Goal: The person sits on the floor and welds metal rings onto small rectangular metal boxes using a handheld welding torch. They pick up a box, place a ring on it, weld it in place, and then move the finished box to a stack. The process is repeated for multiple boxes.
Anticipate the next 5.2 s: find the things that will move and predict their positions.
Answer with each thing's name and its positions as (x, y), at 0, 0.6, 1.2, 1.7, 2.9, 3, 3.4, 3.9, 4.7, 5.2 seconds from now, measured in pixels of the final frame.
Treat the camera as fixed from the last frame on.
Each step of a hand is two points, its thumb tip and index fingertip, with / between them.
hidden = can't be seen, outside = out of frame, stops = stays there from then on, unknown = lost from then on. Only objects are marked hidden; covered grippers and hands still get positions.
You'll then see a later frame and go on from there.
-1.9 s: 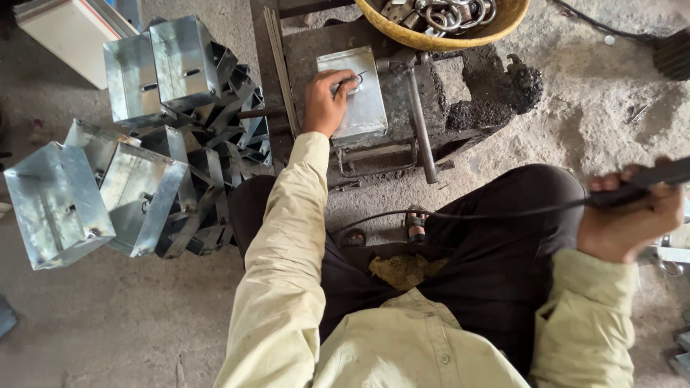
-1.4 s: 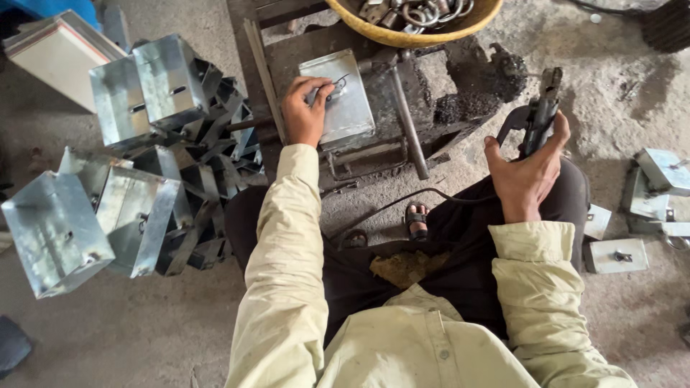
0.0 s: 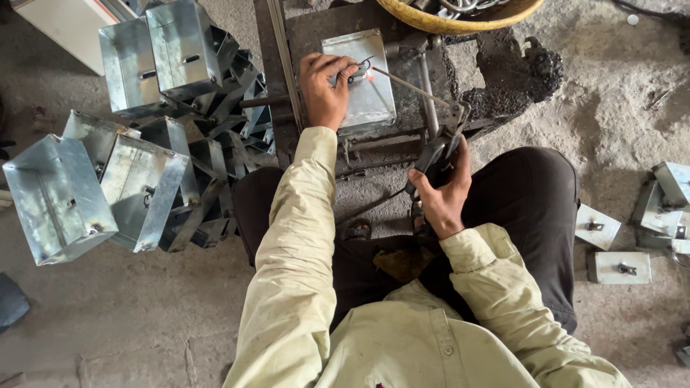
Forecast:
black welding electrode holder: (440, 154) (441, 153) (455, 154) (442, 155) (470, 156) (521, 153) (602, 213) (611, 239) stops
metal box with ring latch: (360, 81) (361, 79) (364, 79) (363, 80) (365, 85) (366, 87) (367, 87) (363, 78) (344, 82) (396, 132)
metal-handled hammer: (427, 92) (427, 92) (427, 92) (427, 92) (427, 92) (427, 92) (427, 92) (427, 92) (437, 108) (437, 91)
left hand: (356, 68)/(353, 62) (357, 65)/(355, 62) (356, 67)/(357, 63) (357, 66)/(354, 64) (353, 72)/(357, 70) (357, 73)/(358, 72) (363, 74)/(354, 66) (396, 121)/(325, 112) (375, 128)/(300, 104) (334, 160)/(384, 140)
right hand: (412, 170)/(456, 133) (410, 170)/(454, 131) (420, 170)/(464, 133) (412, 170)/(452, 132) (444, 169)/(477, 136) (501, 166)/(521, 141) (640, 231)/(602, 212) (648, 221)/(636, 221) (444, 158)/(449, 166) (444, 186)/(455, 164)

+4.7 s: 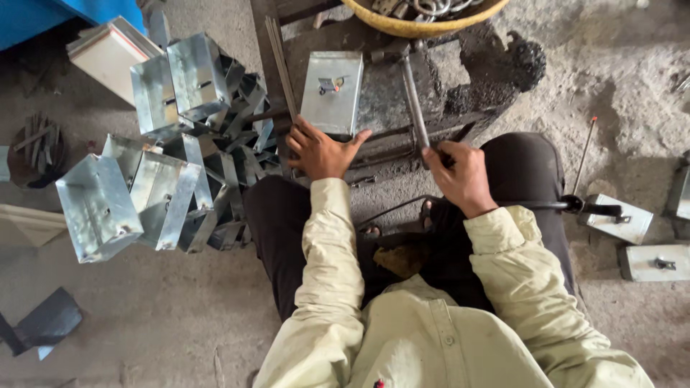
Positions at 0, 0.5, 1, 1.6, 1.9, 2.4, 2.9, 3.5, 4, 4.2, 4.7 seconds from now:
black welding electrode holder: (593, 208) (593, 208) (593, 208) (593, 208) (593, 208) (607, 201) (619, 121) (422, 140) (424, 135) stops
metal box with ring latch: (332, 94) (375, 130) (387, 127) (379, 125) (387, 120) (351, 98) (343, 96) stops
metal-handled hammer: (414, 106) (417, 92) stops
left hand: (366, 133)/(297, 118) (324, 161)/(368, 140) (338, 170)/(381, 147) (343, 139)/(418, 132) (353, 137)/(418, 129) (333, 144)/(308, 81) (330, 130)/(294, 85) (406, 226)/(408, 211) stops
right hand: (426, 150)/(433, 158) (419, 172)/(427, 151) (386, 195)/(377, 178) (454, 160)/(466, 142) (582, 213)/(573, 216) (621, 208)/(567, 208) (632, 127)/(620, 110) (399, 163)/(443, 113) (405, 164)/(437, 114) (411, 159)/(436, 111) (413, 157)/(439, 110)

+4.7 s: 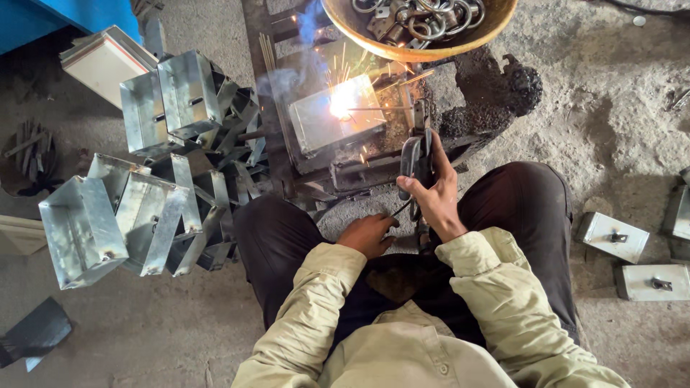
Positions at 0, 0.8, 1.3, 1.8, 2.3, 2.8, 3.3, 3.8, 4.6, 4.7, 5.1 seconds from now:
black welding electrode holder: (417, 154) (423, 151) (293, 211) (287, 200) (277, 195) (278, 189) (280, 193) (370, 186) (612, 198) (603, 203) (557, 214)
metal box with ring latch: (337, 115) (337, 115) (337, 115) (337, 115) (337, 115) (337, 115) (337, 115) (337, 115) (342, 102) (342, 103) (379, 120)
left hand: (393, 240)/(395, 225) (390, 239)/(390, 222) (368, 233)/(369, 222) (390, 219)/(388, 204) (389, 218)/(387, 202) (372, 226)/(373, 209) (369, 232)/(371, 220) (384, 223)/(379, 198) (324, 151)/(285, 94) (326, 149)/(294, 93) (330, 144)/(336, 136)
right hand: (402, 178)/(430, 130) (417, 174)/(459, 127) (328, 221)/(309, 204) (322, 211)/(304, 193) (311, 208)/(295, 189) (313, 206)/(295, 185) (311, 207)/(295, 185) (387, 182)/(382, 171) (650, 202)/(616, 195) (639, 209)/(607, 198) (586, 215)/(550, 211)

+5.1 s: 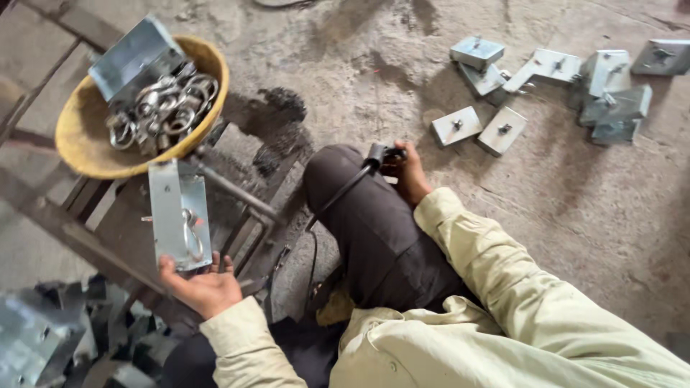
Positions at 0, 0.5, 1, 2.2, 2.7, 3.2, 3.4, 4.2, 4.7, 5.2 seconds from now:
black welding electrode holder: (385, 155) (406, 150) hidden (367, 163) stops
metal box with ring latch: (179, 216) hidden hidden (446, 126) stops
slotted galvanized metal box: outside outside outside (140, 273) (178, 248) (168, 231) (152, 236) (215, 240) (195, 257) (195, 257)
slotted galvanized metal box: (136, 59) (136, 59) (136, 59) (136, 59) (136, 59) (136, 59) (136, 59) (136, 59) (136, 59) (97, 56)
steel ring with latch: hidden hidden hidden hidden hidden hidden hidden (151, 101) (164, 235) (200, 296)
metal-handled hammer: (230, 188) (230, 188) (230, 188) (229, 195) (217, 200) (211, 200) (200, 200) (174, 210) stops
left hand: (165, 263)/(175, 249) (319, 209)/(320, 172) outside (138, 306)/(145, 288) (147, 305)/(160, 279) (194, 256)/(183, 247) (182, 259)/(162, 245) (250, 276)/(240, 275) (208, 284)/(158, 286) (193, 288)/(171, 278)
right hand: (399, 141)/(383, 156) (417, 133)/(410, 153) (329, 152)/(329, 152) (277, 265)/(284, 259) (265, 262)/(276, 252) (265, 261)/(274, 254) (254, 257)/(269, 250) (151, 107)/(150, 94) (152, 230)/(144, 228) (104, 94)/(83, 85)

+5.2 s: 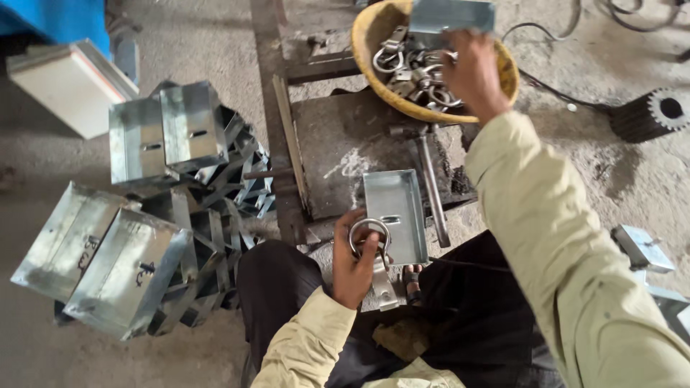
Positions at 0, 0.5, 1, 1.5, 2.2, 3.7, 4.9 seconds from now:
slotted galvanized metal box: (451, 22) (434, 22) (207, 114) (177, 137) (177, 137) hidden hidden
steel ring with latch: (372, 246) (363, 237) (356, 234) (348, 227) (374, 218) (304, 252) (303, 257)
left hand: (375, 236)/(363, 212) (360, 224)/(352, 209) (351, 223)/(346, 215) (337, 216)/(334, 213) (364, 220)/(365, 216) (306, 255)/(300, 254) (311, 254)/(297, 252)
right hand: (443, 51)/(440, 34) (449, 28)/(447, 16) (239, 123)/(229, 128) (285, 130)/(280, 121) (387, 233)/(390, 236) (393, 214)/(391, 192) (306, 249)/(291, 251)

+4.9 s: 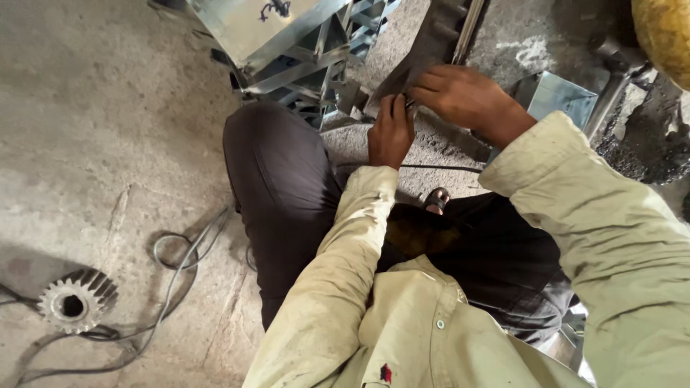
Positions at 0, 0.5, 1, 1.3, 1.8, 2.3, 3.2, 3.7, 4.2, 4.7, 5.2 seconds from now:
steel ring with latch: (409, 105) (410, 104) (408, 108) (407, 109) (405, 103) (412, 101) (399, 98) (398, 95) (399, 95) (405, 101) (403, 104)
metal-handled hammer: (609, 95) (609, 95) (609, 95) (609, 95) (609, 95) (609, 95) (611, 112) (621, 146) (672, 249) (421, 182) (439, 152)
left hand: (409, 110)/(400, 97) (406, 113)/(402, 99) (406, 114)/(401, 100) (407, 111)/(403, 100) (408, 104)/(402, 92) (406, 105)/(397, 93) (407, 106)/(396, 94) (386, 91)/(389, 87) (388, 88)/(400, 101) (397, 93)/(406, 100) (400, 97)/(401, 110)
right hand: (429, 98)/(414, 88) (436, 100)/(423, 91) (426, 104)/(421, 101) (430, 100)/(423, 98) (424, 99)/(417, 94) (660, 138)/(671, 125) (585, 130)/(598, 128) (601, 151)/(597, 152) (609, 247)/(647, 229) (409, 189)/(416, 162) (428, 163)/(430, 141)

